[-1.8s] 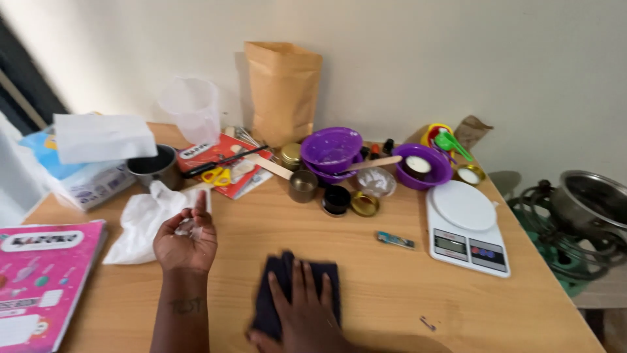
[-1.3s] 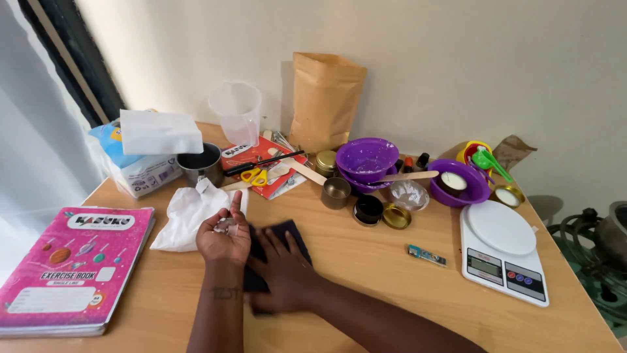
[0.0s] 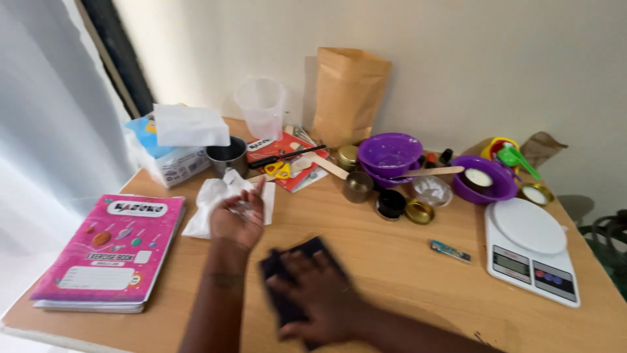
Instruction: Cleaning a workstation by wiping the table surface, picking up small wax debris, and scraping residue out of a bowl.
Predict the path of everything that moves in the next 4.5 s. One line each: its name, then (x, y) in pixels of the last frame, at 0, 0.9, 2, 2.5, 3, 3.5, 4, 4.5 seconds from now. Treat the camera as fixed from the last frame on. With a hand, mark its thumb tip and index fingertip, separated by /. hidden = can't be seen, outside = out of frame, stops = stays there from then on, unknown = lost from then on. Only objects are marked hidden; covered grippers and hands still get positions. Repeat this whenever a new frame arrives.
dark navy cloth: (302, 286) (290, 261) (288, 216) (301, 284) (342, 288) (382, 292) (279, 224) (336, 235)
small white wax bits: (241, 208) (232, 200) (214, 209) stops
left hand: (240, 200)/(241, 194) (231, 193)/(242, 178) (209, 201)/(220, 187) (209, 200)/(221, 187) (207, 197)/(216, 185) (212, 198)/(220, 185) stops
right hand: (280, 333)/(272, 278) (261, 285)/(261, 245) (261, 230)/(261, 205) (302, 331)/(275, 312) unknown

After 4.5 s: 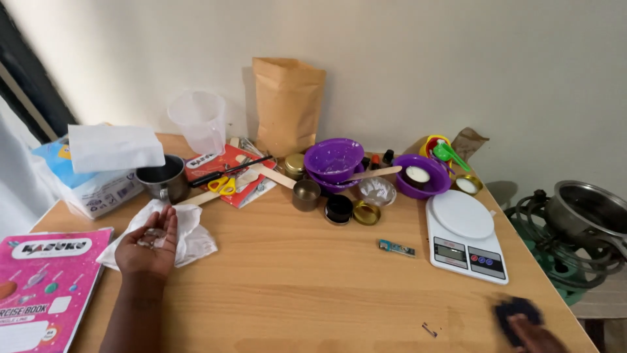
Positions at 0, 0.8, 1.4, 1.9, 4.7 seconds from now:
dark navy cloth: (284, 251) (370, 256) (328, 241) (273, 292) (285, 298)
small white wax bits: (151, 238) (151, 238) (183, 221) (248, 226) (199, 237)
left hand: (146, 229)/(156, 214) (145, 228)/(154, 212) (185, 209)/(195, 190) (247, 215)/(256, 200) (192, 226)/(202, 207)

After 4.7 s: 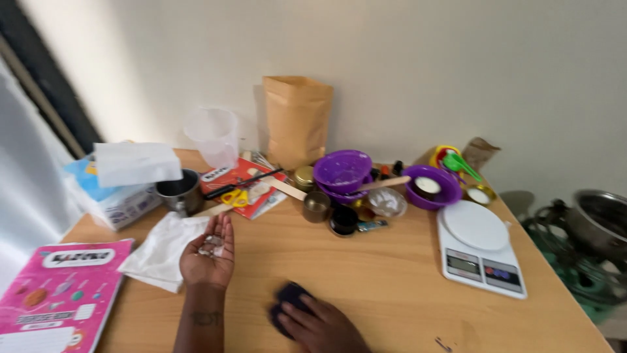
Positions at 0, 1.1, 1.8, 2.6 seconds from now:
dark navy cloth: (291, 306) (276, 250) (302, 249) (302, 249)
crumpled white paper towel: (165, 250) (165, 250) (164, 232) (292, 218)
small white wax bits: (211, 247) (115, 256) (158, 255) (212, 242)
left hand: (205, 236)/(214, 218) (106, 249)/(113, 222) (151, 245)/(160, 225) (204, 232)/(212, 213)
right hand: (300, 326)/(285, 315) (299, 267)/(283, 250) (200, 245)/(206, 245) (328, 205)/(334, 194)

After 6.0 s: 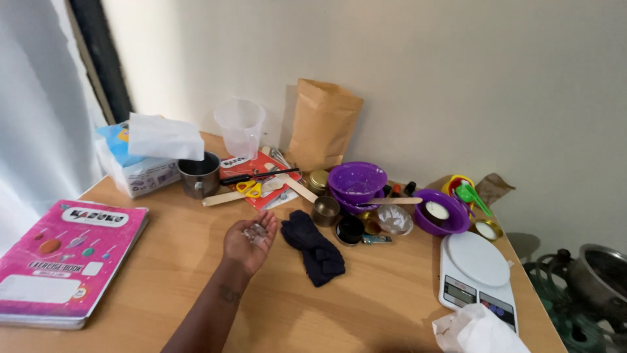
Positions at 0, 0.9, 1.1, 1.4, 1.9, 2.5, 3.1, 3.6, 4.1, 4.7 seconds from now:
dark navy cloth: (313, 247) (278, 244) (263, 215) (219, 239) (184, 228) (172, 259) stops
crumpled white paper towel: (480, 331) (480, 331) (480, 331) (480, 331) (480, 331) (470, 351) (422, 301) (375, 306) outside outside
small white wax bits: (255, 233) (204, 228) (208, 231) (178, 236) (180, 265) (280, 239) (276, 244) (270, 242) (282, 250) (302, 246)
left hand: (252, 222)/(265, 212) (200, 216)/(206, 206) (204, 220)/(211, 208) (175, 221)/(183, 208) (172, 245)/(181, 234) (281, 224)/(289, 223) (273, 229)/(285, 227) (268, 226)/(278, 221) (284, 237)/(292, 229) (303, 235)/(311, 226)
right hand: outside (280, 267)/(283, 245) (260, 232)/(264, 216) (203, 285)/(216, 239) (125, 305)/(105, 243) (447, 351)/(476, 322) (398, 292)/(410, 270) (350, 310)/(353, 272) outside/(404, 348) outside

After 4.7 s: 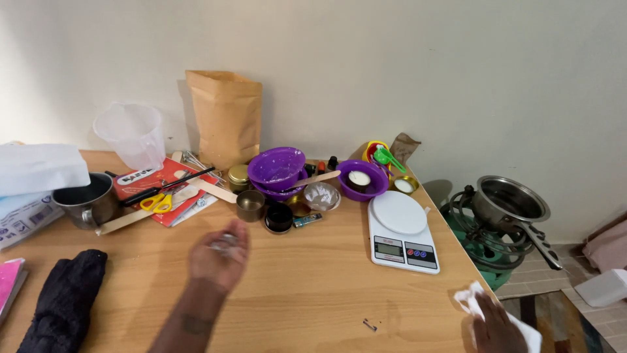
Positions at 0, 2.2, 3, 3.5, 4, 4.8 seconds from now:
crumpled white paper towel: (495, 316) (362, 319) (190, 284) hidden hidden (359, 329)
small white wax bits: (224, 244) (161, 259) (123, 251) (125, 248) (130, 249) (124, 251)
left hand: (223, 233)/(230, 222) (157, 247)/(166, 232) (111, 236)/(122, 225) (113, 237)/(123, 223) (120, 238)/(131, 223) (118, 242)/(122, 224)
right hand: (477, 316)/(477, 291) (354, 335)/(334, 310) (166, 310)/(152, 292) unknown

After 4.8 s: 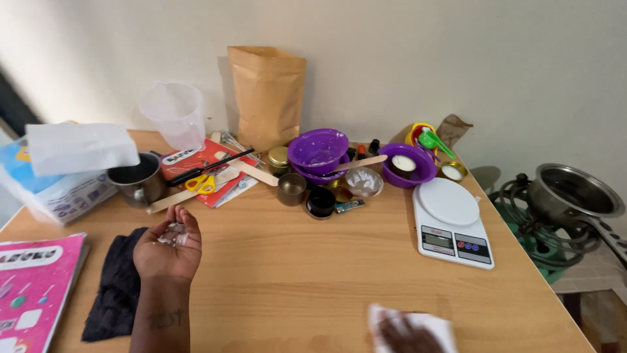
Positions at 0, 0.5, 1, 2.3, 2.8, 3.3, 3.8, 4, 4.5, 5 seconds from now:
crumpled white paper towel: (411, 329) (287, 236) (219, 223) outside (249, 341) (354, 325) (351, 258) (342, 245) (231, 251) (351, 260)
small white wax bits: (173, 234) (116, 292) (159, 298) (84, 268) (137, 262) (211, 235) (230, 247) (218, 243) (197, 238) (212, 242)
left hand: (168, 225)/(171, 208) (111, 277)/(119, 257) (153, 286)/(163, 273) (82, 254)/(98, 232) (135, 249)/(152, 226) (211, 224)/(220, 209) (226, 232)/(240, 215) (213, 231)/(227, 212) (189, 225)/(201, 205) (205, 228)/(218, 207)
right hand: (351, 330)/(343, 301) (262, 247)/(259, 222) (187, 233)/(189, 210) outside unknown

